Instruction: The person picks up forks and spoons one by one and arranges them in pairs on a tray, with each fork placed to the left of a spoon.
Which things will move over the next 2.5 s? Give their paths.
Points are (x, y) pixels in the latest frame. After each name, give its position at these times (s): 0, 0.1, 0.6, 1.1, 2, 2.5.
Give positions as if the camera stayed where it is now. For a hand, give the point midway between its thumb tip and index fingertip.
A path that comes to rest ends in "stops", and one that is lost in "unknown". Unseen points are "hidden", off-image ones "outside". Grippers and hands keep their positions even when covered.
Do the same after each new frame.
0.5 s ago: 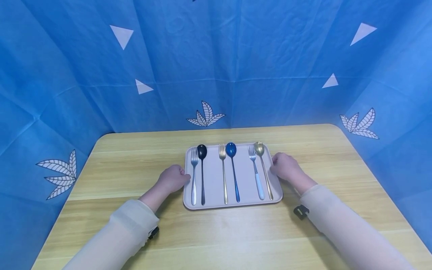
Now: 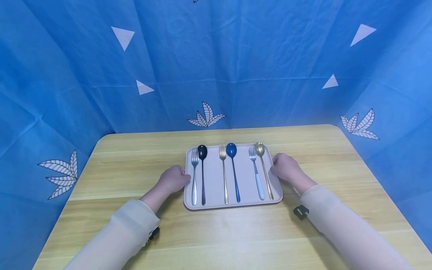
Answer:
left hand: (182, 179) (182, 179) (182, 177) (178, 168) (184, 154) (186, 159)
right hand: (272, 166) (272, 166) (271, 165) (276, 157) (270, 150) (271, 152)

